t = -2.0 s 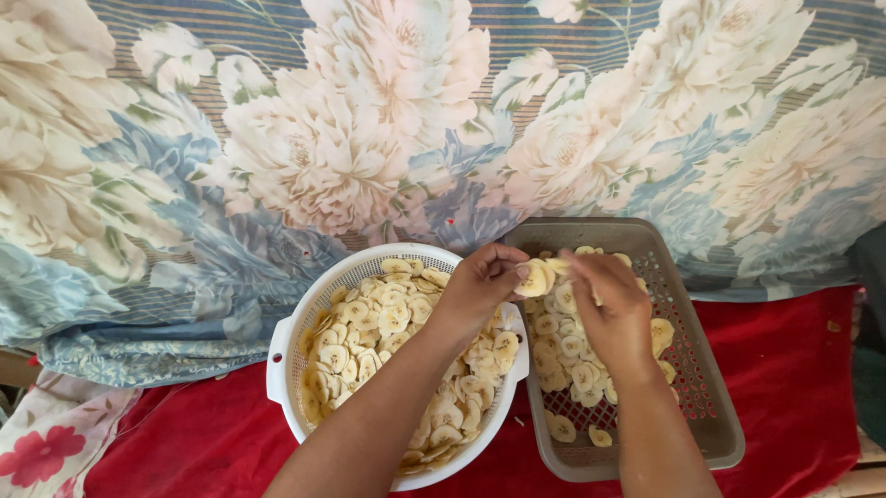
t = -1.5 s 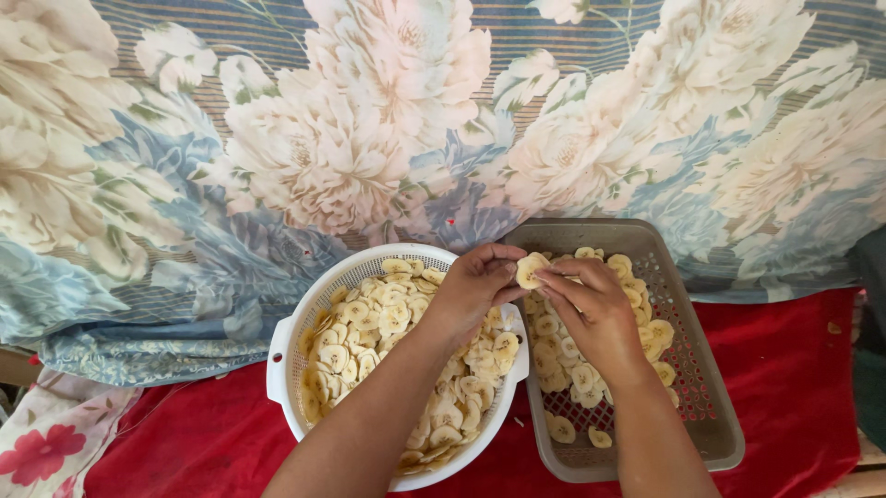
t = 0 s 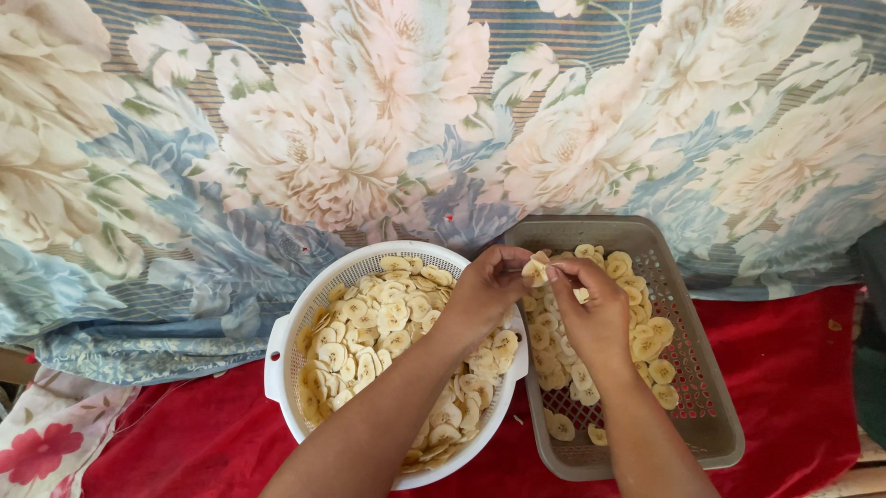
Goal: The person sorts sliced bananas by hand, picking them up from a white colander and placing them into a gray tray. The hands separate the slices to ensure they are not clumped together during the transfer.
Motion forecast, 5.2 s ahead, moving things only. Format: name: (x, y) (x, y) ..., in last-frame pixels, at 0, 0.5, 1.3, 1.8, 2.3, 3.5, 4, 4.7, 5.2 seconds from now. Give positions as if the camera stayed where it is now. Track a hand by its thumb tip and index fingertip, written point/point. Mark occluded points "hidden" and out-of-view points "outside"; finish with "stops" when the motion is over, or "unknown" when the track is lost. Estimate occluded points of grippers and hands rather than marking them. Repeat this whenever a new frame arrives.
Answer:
left hand: (531, 283)/(533, 261) (525, 279)/(531, 260) (529, 283)/(532, 259) (522, 277)/(526, 256) (523, 281)/(530, 254) (498, 231)/(511, 209) (455, 435)/(455, 381) (418, 403)/(438, 370) (420, 286)/(426, 271)
right hand: (550, 272)/(552, 265) (609, 252)/(600, 252) (549, 278)/(548, 266) (585, 260)/(584, 243) (538, 286)/(545, 258) (618, 263)/(614, 258) (628, 267)/(623, 262) (627, 266)/(620, 261) (546, 293)/(545, 274)

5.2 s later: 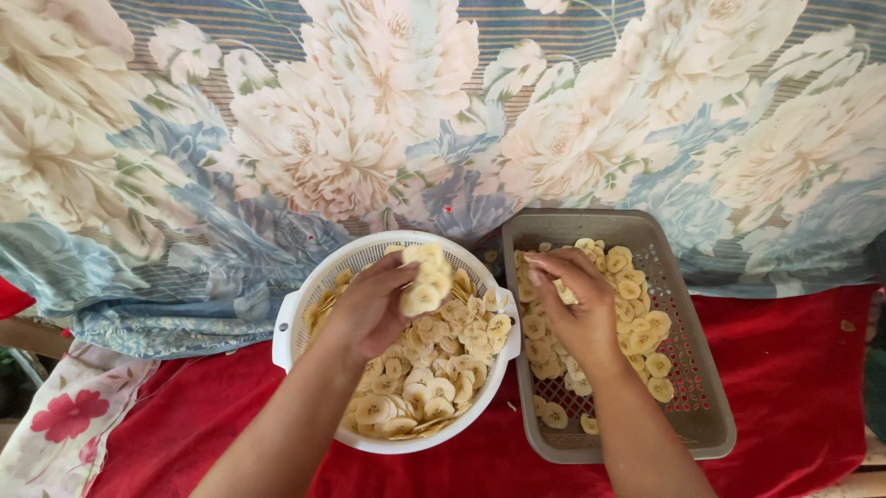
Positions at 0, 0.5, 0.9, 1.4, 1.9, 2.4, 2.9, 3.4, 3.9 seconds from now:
clump of banana slices: (425, 278) (513, 282) (481, 249) (505, 284) (504, 281) (506, 286) (505, 262) (509, 253) (500, 251)
left hand: (412, 265)/(422, 253) (517, 277)/(523, 260) (471, 240)/(485, 224) (507, 277)/(518, 261) (503, 275)/(516, 260) (509, 279)/(520, 265) (492, 267)/(504, 233) (488, 246)/(505, 228) (486, 257)/(494, 222)
right hand: (534, 276)/(532, 258) (540, 270)/(540, 255) (495, 303)/(491, 291) (524, 276)/(524, 255) (528, 271)/(537, 265) (526, 273)/(533, 264) (577, 255)/(575, 236) (496, 299)/(494, 279) (515, 288)/(516, 274)

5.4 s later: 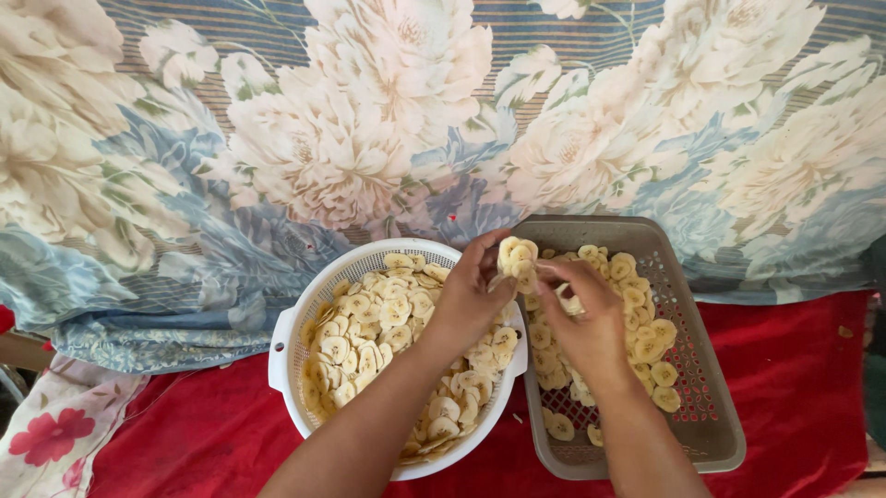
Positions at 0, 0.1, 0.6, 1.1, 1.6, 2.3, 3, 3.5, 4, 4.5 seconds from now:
clump of banana slices: (516, 260) (522, 263) (526, 268) (522, 274) (525, 279) (525, 281) (513, 272) (513, 271) (521, 275) (532, 274)
left hand: (517, 283)/(511, 232) (521, 288)/(517, 234) (521, 296)/(521, 242) (518, 290)/(518, 240) (522, 304)/(530, 255) (522, 290)/(528, 261) (508, 274)/(514, 250) (508, 275)/(514, 246) (515, 282)/(522, 250) (525, 293)/(532, 261)
right hand: (537, 282)/(540, 261) (529, 286)/(539, 261) (535, 289)/(541, 277) (606, 271)/(604, 246) (535, 290)/(543, 275) (575, 269)/(585, 255) (598, 265)/(602, 256) (539, 288)/(538, 273) (586, 263)/(592, 254) (548, 276)/(551, 261)

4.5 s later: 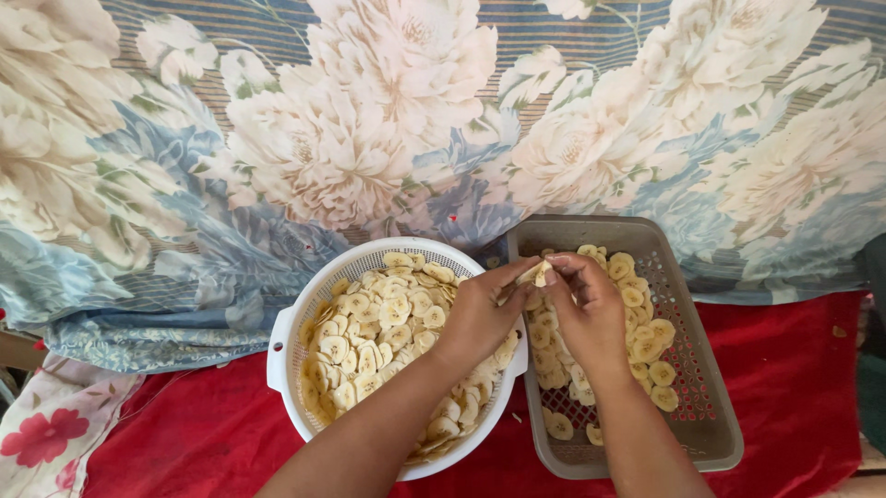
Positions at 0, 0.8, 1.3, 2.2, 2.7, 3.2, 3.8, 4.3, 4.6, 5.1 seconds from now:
left hand: (526, 293)/(533, 261) (508, 280)/(522, 255) (512, 286)/(528, 254) (518, 289)/(522, 240) (524, 280)/(533, 244) (529, 291)/(537, 251) (530, 293)/(536, 258) (520, 284)/(525, 257) (519, 282)/(528, 260) (511, 272)/(522, 263)
right hand: (548, 276)/(552, 261) (530, 295)/(529, 271) (549, 277)/(547, 264) (536, 286)/(533, 272) (543, 278)/(549, 256) (537, 282)/(546, 257) (594, 259)/(597, 239) (585, 281)/(570, 255) (544, 288)/(543, 261) (591, 263)/(587, 244)

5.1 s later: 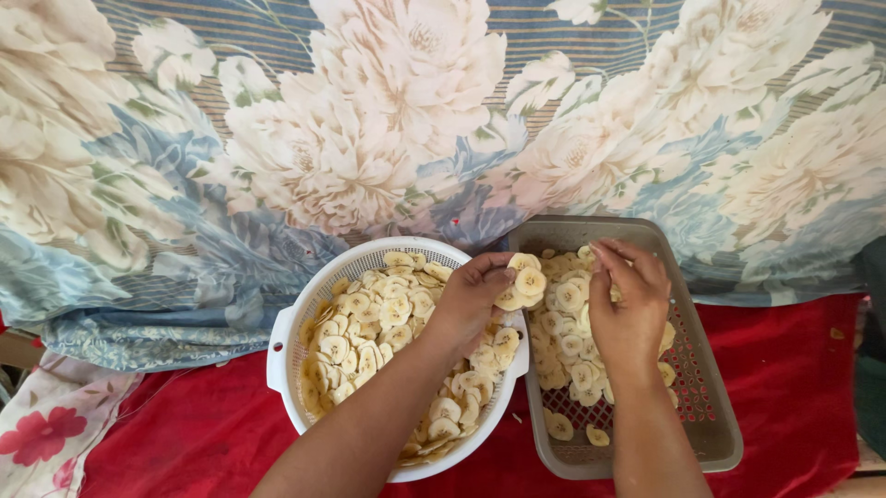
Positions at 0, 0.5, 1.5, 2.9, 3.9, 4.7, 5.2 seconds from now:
clump of banana slices: (522, 282) (517, 280) (531, 308) (534, 300) (521, 289) (519, 277) (521, 285)
left hand: (512, 271)/(523, 262) (510, 274)/(517, 262) (537, 317)/(538, 272) (528, 308)/(534, 272) (518, 297)/(527, 260) (520, 286)/(517, 249) (526, 288)/(526, 255)
right hand: (592, 263)/(589, 244) (535, 293)/(531, 271) (540, 303)/(547, 292) (553, 291)/(552, 284) (573, 275)/(577, 257) (546, 291)/(541, 273) (579, 274)/(580, 261)

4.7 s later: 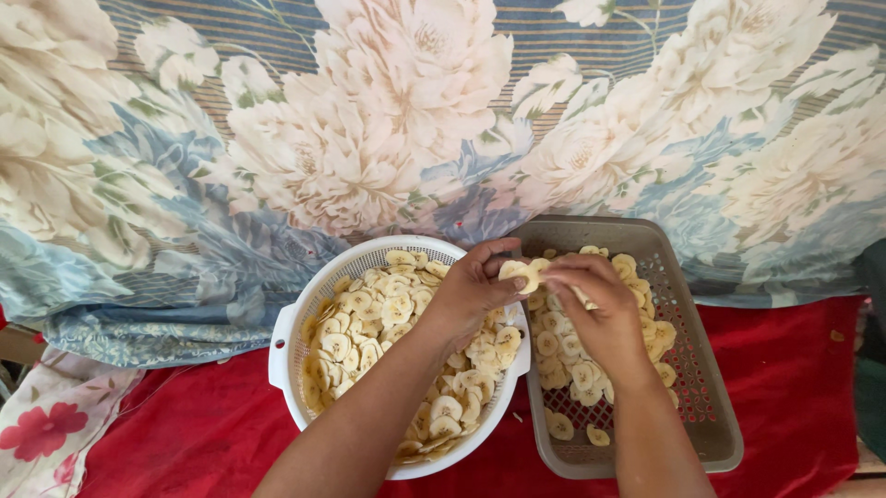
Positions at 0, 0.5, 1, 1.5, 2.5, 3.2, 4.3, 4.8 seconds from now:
clump of banana slices: (522, 274) (524, 282) (520, 277) (521, 267) (510, 259) hidden hidden hidden
clump of banana slices: hidden hidden hidden hidden hidden hidden (400, 416) (435, 292)
left hand: (523, 282)/(520, 245) (529, 285)/(529, 252) (526, 280)/(523, 247) (513, 285)/(520, 240) (507, 260)/(505, 216) (496, 242)/(501, 201) (398, 428)/(404, 399) (427, 277)/(443, 264)
right hand: (549, 288)/(544, 270) (583, 271)/(584, 258) (624, 255)/(626, 243) (626, 252)/(621, 243) (584, 264)/(582, 251) (610, 268)/(606, 261) (641, 257)/(646, 250) (548, 286)/(549, 266)

